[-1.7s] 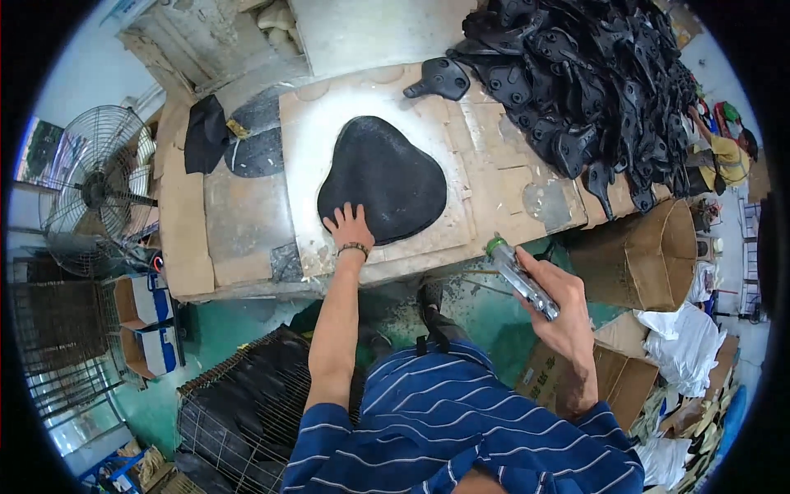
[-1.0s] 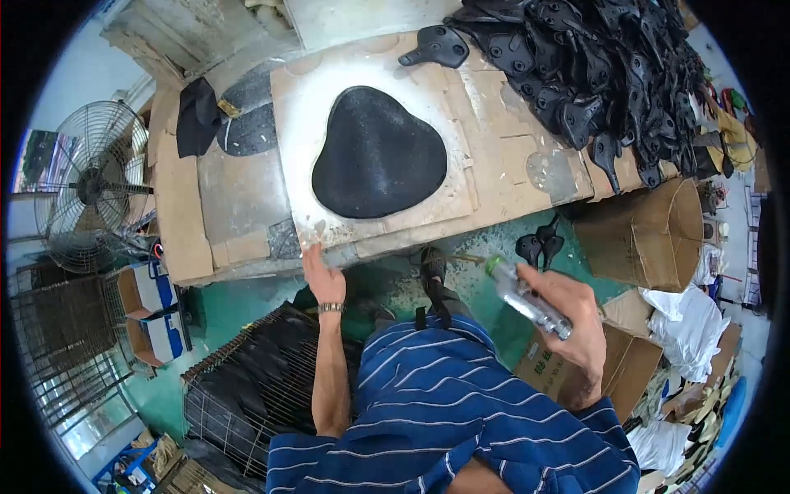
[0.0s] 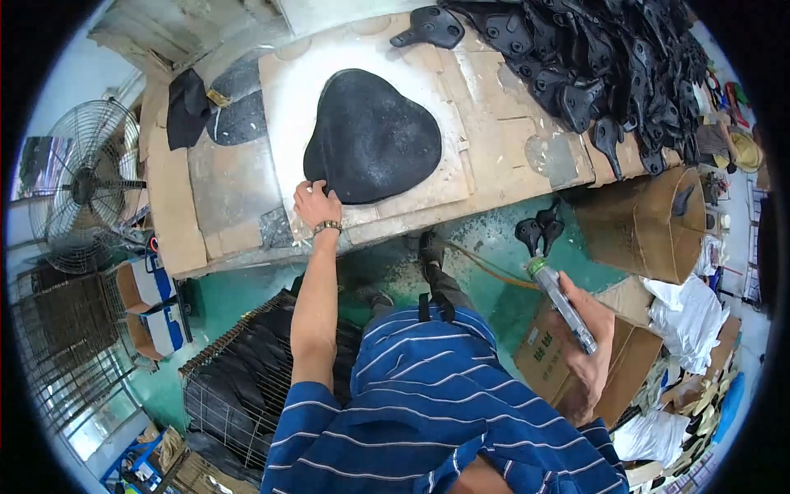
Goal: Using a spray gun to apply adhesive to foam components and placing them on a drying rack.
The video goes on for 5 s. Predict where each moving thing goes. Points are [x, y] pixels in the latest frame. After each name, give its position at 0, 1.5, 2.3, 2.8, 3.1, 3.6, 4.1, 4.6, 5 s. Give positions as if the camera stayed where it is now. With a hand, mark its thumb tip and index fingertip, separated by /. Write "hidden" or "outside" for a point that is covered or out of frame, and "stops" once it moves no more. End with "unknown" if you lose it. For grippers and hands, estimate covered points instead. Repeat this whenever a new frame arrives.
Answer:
metal spray gun with green nozzle: [562, 305] [315, 361] [307, 357] [383, 340] [502, 286] [512, 260] [536, 278] [494, 234] [515, 265]
black saddle-shaped foam sheet: [372, 140] outside outside hidden hidden hidden hidden hidden hidden
left hand: [332, 194]/[323, 184] outside outside [238, 453]/[234, 464] [253, 329]/[243, 322] [337, 336]/[340, 338] [330, 335]/[332, 330] [333, 326]/[334, 319] [335, 329]/[338, 324]
right hand: [552, 320]/[562, 275] [324, 371]/[314, 356] [323, 364]/[301, 352] [395, 357]/[372, 323] [493, 307]/[499, 257] [509, 280]/[512, 229] [537, 300]/[534, 250] [494, 259]/[490, 205] [517, 286]/[517, 235]

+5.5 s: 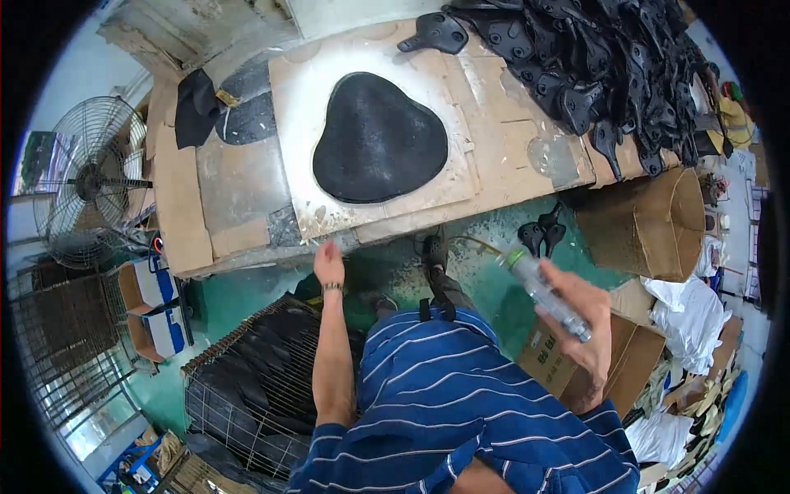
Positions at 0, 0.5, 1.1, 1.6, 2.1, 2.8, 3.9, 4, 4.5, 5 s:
metal spray gun with green nozzle: [546, 294] [557, 308] [528, 246] [474, 247] hidden hidden [546, 232] [548, 258] [504, 276] [515, 293]
black saddle-shaped foam sheet: [378, 141] [384, 141] [365, 94] outside outside outside hidden hidden hidden hidden
left hand: [334, 248]/[330, 242] [344, 194]/[333, 186] [306, 128]/[303, 103] [217, 477]/[182, 463] outside outside [347, 335]/[342, 330] [376, 345]/[374, 342] [340, 248]/[336, 242] [351, 106]/[345, 104]
right hand: [549, 320]/[540, 265] [556, 321]/[554, 277] [526, 262]/[518, 233] [486, 249]/[484, 246] [422, 209]/[417, 200] [410, 289]/[407, 281] [544, 264]/[547, 216] [551, 275]/[546, 227] [509, 294]/[507, 250] [510, 306]/[516, 274]

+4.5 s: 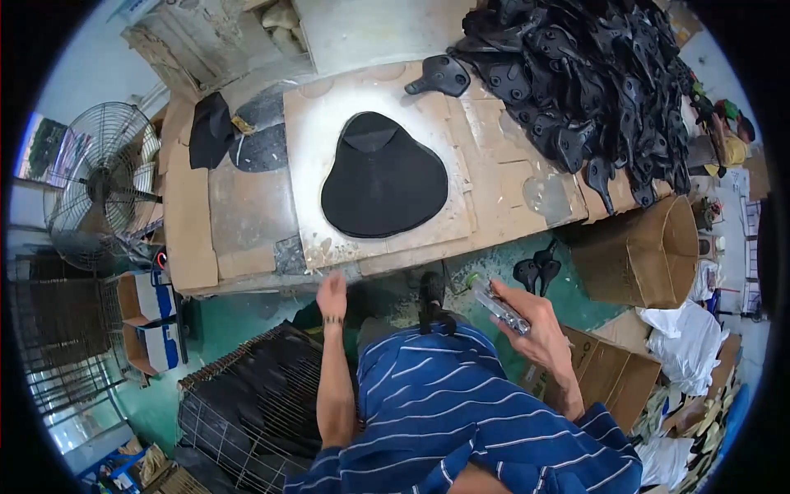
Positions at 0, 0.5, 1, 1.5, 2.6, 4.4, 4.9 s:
metal spray gun with green nozzle: [497, 304] [508, 322] [506, 285] [515, 286] [502, 253] [545, 330] [514, 313]
black saddle-shaped foam sheet: [383, 178] [400, 173] [390, 178] [390, 178] [390, 178] [395, 176] [381, 166]
left hand: [347, 276]/[343, 270] [366, 143]/[361, 141] [336, 206]/[341, 199] [354, 347]/[354, 350] [368, 227]/[365, 203] [348, 221]/[343, 210] [321, 163]/[329, 158]
right hand: [501, 320]/[501, 281] [503, 334]/[509, 304] [511, 310]/[509, 260] [517, 314]/[509, 261] [510, 277]/[495, 228] [544, 348]/[547, 298] [516, 347]/[529, 294]

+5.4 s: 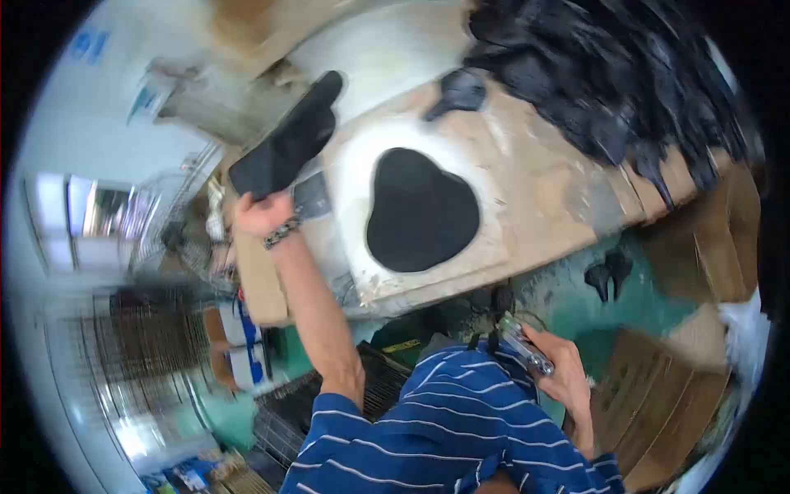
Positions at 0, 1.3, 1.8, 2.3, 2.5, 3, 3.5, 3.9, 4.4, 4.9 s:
metal spray gun with green nozzle: [526, 346] [413, 350] [417, 352] [421, 358] [419, 355] [430, 349] [458, 337] [508, 315] [505, 336] [500, 283]
black saddle-shaped foam sheet: [289, 138] outside outside outside outside outside hidden hidden hidden hidden
left hand: [242, 192]/[244, 172] outside outside outside outside outside outside [362, 343]/[352, 338] [399, 377]/[404, 379] [376, 319]/[379, 314]
right hand: [531, 367]/[526, 330] [427, 349]/[415, 345] [431, 357]/[423, 349] [434, 361]/[426, 352] [432, 359]/[421, 349] [443, 356]/[429, 347] [473, 349]/[455, 323] [508, 335]/[502, 293] [504, 356]/[500, 310] [499, 301]/[507, 269]

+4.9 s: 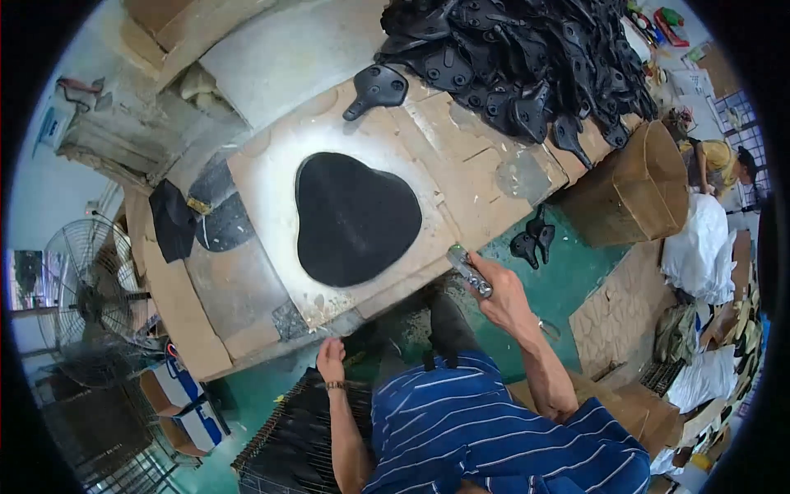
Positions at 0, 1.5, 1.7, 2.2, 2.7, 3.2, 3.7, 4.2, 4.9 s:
metal spray gun with green nozzle: [469, 270] [498, 262] [511, 272] [486, 340] [506, 316] [516, 353] [481, 294] [513, 333] [522, 353]
left hand: [332, 342]/[332, 336] [497, 200]/[495, 182] [447, 289]/[444, 279] [361, 387]/[365, 389] [372, 377]/[372, 373] [367, 378]/[370, 375] [370, 384]/[372, 379] [372, 375]/[373, 371] [327, 278]/[316, 275]
right hand: [473, 287]/[473, 255] [510, 280]/[504, 252] [508, 284]/[508, 254] [487, 357]/[476, 315] [512, 332]/[496, 291] [532, 365]/[502, 332] [488, 308]/[471, 269] [524, 344]/[500, 308] [533, 373]/[506, 337]

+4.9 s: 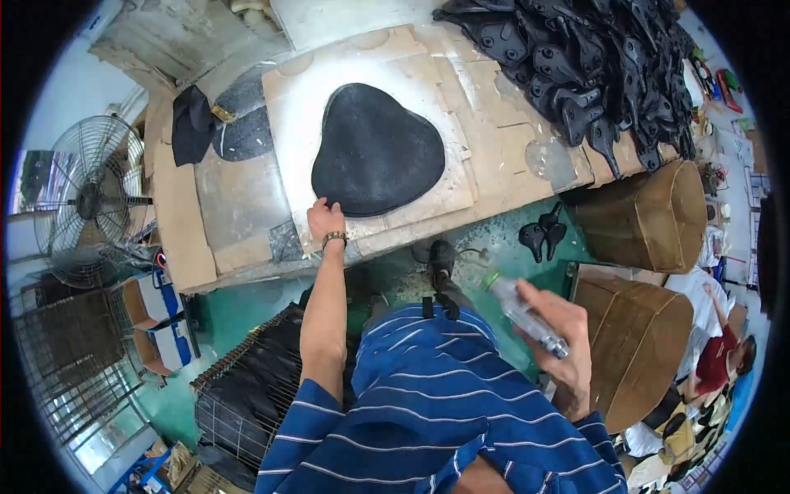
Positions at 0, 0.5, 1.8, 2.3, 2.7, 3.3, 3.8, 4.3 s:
metal spray gun with green nozzle: [526, 315] [562, 286] [432, 293] [384, 303] [376, 323] [407, 326] [497, 255] [487, 270]
black saddle-shaped foam sheet: [377, 153] [383, 150] [285, 491] outside outside outside hidden hidden
black saddle-shaped foam sheet: hidden hidden [371, 233] [346, 233] [346, 233] [346, 233] [346, 233] [351, 208]
left hand: [334, 206]/[323, 201] [338, 198]/[330, 195] [301, 467]/[267, 458] outside [440, 484]/[449, 486] [388, 489]/outside [323, 273]/[334, 273] [319, 203]/[305, 196]
right hand: [531, 343]/[514, 291] [564, 305]/[564, 253] [443, 301]/[416, 287] [404, 309]/[380, 300] [394, 324]/[370, 321] [426, 327]/[398, 309] [501, 271]/[490, 241] [491, 284]/[489, 254]

